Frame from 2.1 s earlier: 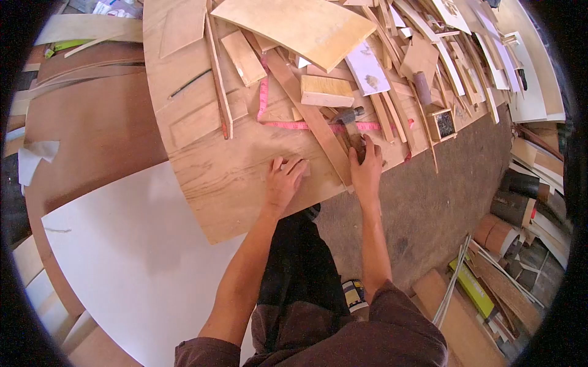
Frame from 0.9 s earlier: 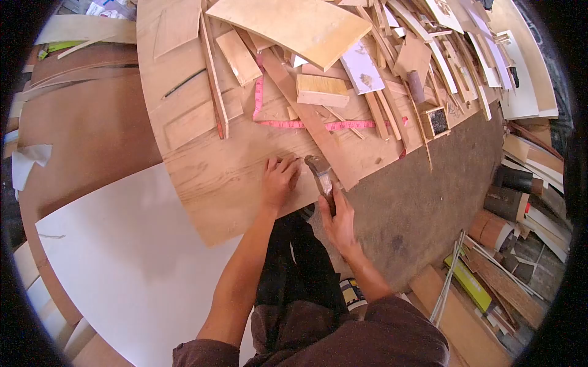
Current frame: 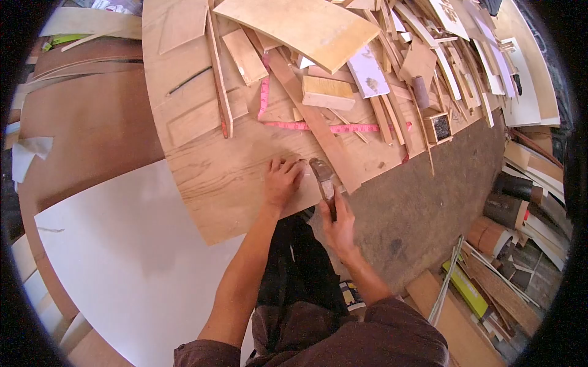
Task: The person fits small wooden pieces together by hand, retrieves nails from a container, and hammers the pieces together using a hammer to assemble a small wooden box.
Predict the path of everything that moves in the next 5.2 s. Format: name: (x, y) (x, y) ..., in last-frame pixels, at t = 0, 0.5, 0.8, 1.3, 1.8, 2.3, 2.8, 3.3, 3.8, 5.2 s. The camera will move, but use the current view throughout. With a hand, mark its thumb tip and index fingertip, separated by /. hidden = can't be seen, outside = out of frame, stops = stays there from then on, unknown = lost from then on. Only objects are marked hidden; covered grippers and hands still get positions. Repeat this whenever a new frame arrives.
claw hammer: (325, 184) (321, 184) (321, 184) (319, 185) (321, 182) (327, 183) (319, 183) (334, 199) (361, 219) (401, 64)
small white-faced wooden piece: (300, 171) (299, 170) (301, 172) (298, 171) (299, 170) (300, 169) (301, 170) (306, 181) (303, 174) (372, 119)
left hand: (300, 172)/(301, 163) (299, 170)/(301, 160) (301, 172)/(301, 161) (297, 169)/(297, 159) (296, 168)/(296, 158) (294, 170)/(296, 159) (296, 170)/(298, 159) (312, 180)/(303, 162) (313, 176)/(303, 161) (358, 85)/(367, 92)
right hand: (322, 201)/(332, 185) (321, 201)/(329, 182) (320, 202)/(329, 183) (320, 203)/(329, 184) (321, 200)/(331, 181) (324, 203)/(334, 186) (320, 200)/(329, 181) (333, 217)/(343, 201) (361, 239)/(373, 221) (406, 78)/(410, 59)

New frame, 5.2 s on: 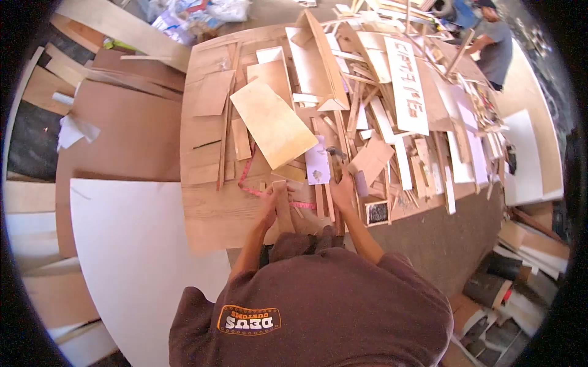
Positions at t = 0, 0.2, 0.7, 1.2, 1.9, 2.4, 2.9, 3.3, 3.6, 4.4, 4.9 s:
small white-faced wooden piece: (282, 204) (300, 201) (307, 188) (316, 185) (296, 208) (230, 204) (205, 203) (187, 228) (181, 236) (174, 253) (169, 274)
partly assembled small wooden box: (290, 172) (290, 172) (290, 172) (289, 178) (276, 192) (222, 194) (208, 197) (204, 204) (194, 208) (179, 225) (179, 246)
left hand: (276, 184)/(287, 187) (299, 185)/(302, 190) (306, 177)/(309, 173) (277, 179)/(263, 176) (253, 204)/(252, 195) (191, 209)/(189, 191) (177, 215)/(176, 195) (182, 226)/(173, 202) (185, 237)/(166, 209) (164, 257)/(146, 241) (161, 277)/(145, 264)
right hand: (332, 176)/(341, 162) (336, 174)/(341, 157) (314, 187)/(310, 177) (317, 185)/(318, 180) (290, 205)/(295, 202) (218, 196)/(226, 185) (206, 213)/(210, 196) (190, 238)/(188, 219) (185, 246)/(179, 225) (180, 261)/(167, 244) (172, 280)/(157, 260)

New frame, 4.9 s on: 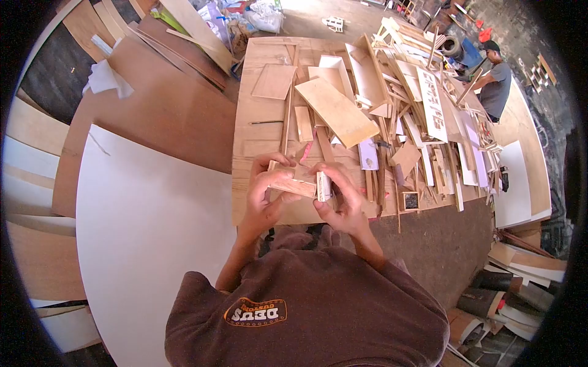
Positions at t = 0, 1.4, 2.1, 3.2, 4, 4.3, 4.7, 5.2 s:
small white-faced wooden piece: (323, 186) (327, 194) (325, 201) (322, 195) (314, 205) (323, 210) (325, 210) (317, 206)
partly assembled small wooden box: (292, 182) (295, 196) (294, 201) (292, 194) (284, 204) (292, 209) (295, 208) (286, 205)
left hand: (302, 196)/(289, 175) (305, 213)/(289, 187) (313, 220)/(289, 192) (308, 208)/(287, 185) (309, 228)/(280, 193) (309, 232)/(287, 200) (309, 237)/(293, 199) (300, 234)/(284, 196)
right hand: (313, 201)/(318, 166) (314, 211)/(321, 172) (308, 219)/(321, 179) (307, 216)/(315, 173) (302, 225)/(308, 184) (305, 230)/(310, 187) (308, 229)/(317, 187) (302, 228)/(310, 183)

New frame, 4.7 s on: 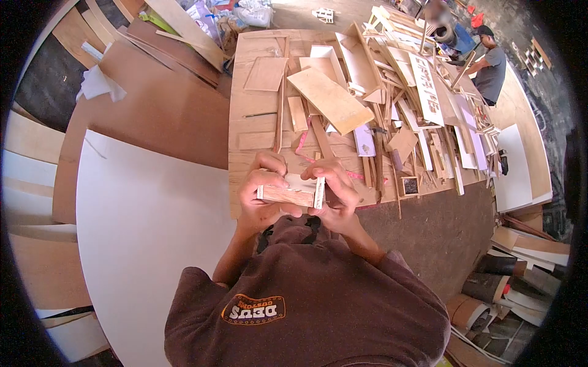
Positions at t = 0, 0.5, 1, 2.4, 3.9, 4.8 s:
small white-faced wooden piece: (319, 193) (311, 189) (314, 187) (320, 188) (304, 181) (315, 182)
partly assembled small wooden box: (288, 192) (279, 189) (281, 189) (288, 189) (275, 185) (294, 185)
left hand: (304, 221)/(285, 182) (295, 218)/(276, 180) (298, 216)/(277, 180) (309, 212)/(283, 179) (307, 198)/(275, 178) (302, 166)/(285, 150)
right hand: (303, 213)/(310, 169) (297, 212)/(302, 166) (298, 208)/(304, 164) (300, 211)/(305, 167) (312, 195)/(300, 158) (306, 170)/(299, 157)

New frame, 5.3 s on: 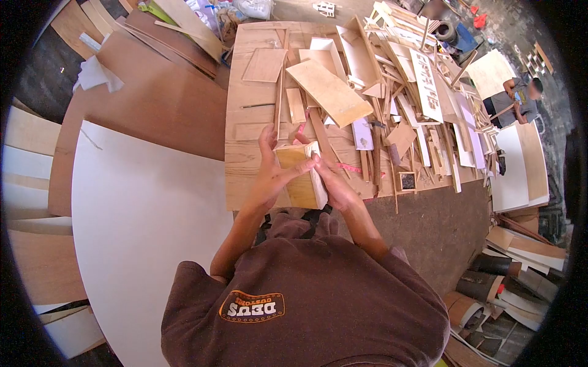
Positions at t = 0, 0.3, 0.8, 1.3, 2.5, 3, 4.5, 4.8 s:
small white-faced wooden piece: (318, 176) (322, 179) (344, 166) (329, 187) (313, 193) (309, 191) (303, 175) (303, 175)
partly assembled small wooden box: (298, 175) (301, 173) (326, 156) (323, 163) (311, 163) (308, 161) (300, 154) (300, 153)
left hand: (312, 162)/(276, 127) (318, 170)/(274, 122) (336, 195)/(297, 142) (307, 193)/(274, 140) (271, 195)/(282, 191) (271, 192)/(279, 190) (277, 179)/(277, 168) (276, 179)/(277, 167)
right hand: (313, 154)/(300, 144) (317, 162)/(307, 137) (351, 152)/(345, 125) (351, 185)/(365, 127) (337, 201)/(334, 185) (333, 196)/(330, 182) (325, 173)/(331, 160) (326, 168)/(324, 160)

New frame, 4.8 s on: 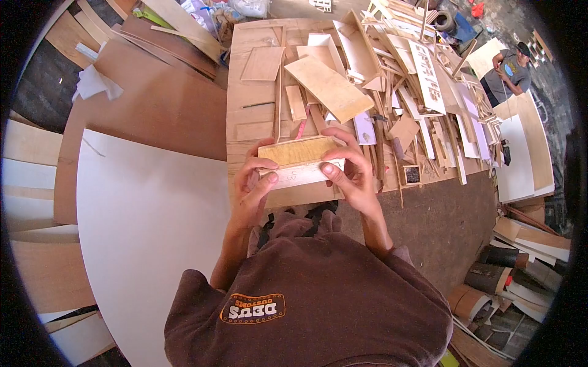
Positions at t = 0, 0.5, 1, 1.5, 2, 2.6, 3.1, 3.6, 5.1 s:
small white-faced wooden piece: (301, 174) (302, 176) (304, 181) (308, 198) (305, 194) (297, 198) (300, 199) (310, 191) (374, 161)
partly assembled small wooden box: (298, 152) (299, 155) (301, 160) (299, 182) (294, 177) (288, 176) (294, 176) (303, 173) (367, 159)
left hand: (275, 179)/(275, 168) (275, 180)/(276, 168) (281, 182)/(282, 167) (294, 210)/(294, 171) (293, 205)/(284, 165) (286, 207)/(265, 171) (289, 207)/(276, 170) (305, 195)/(298, 157) (367, 151)/(358, 156)
right hand: (324, 167)/(323, 158) (326, 169)/(324, 161) (330, 172)/(327, 165) (319, 192)/(319, 185) (315, 190)/(315, 183) (314, 198)/(328, 134) (315, 203)/(325, 144) (317, 192)/(331, 146) (373, 148)/(383, 139)

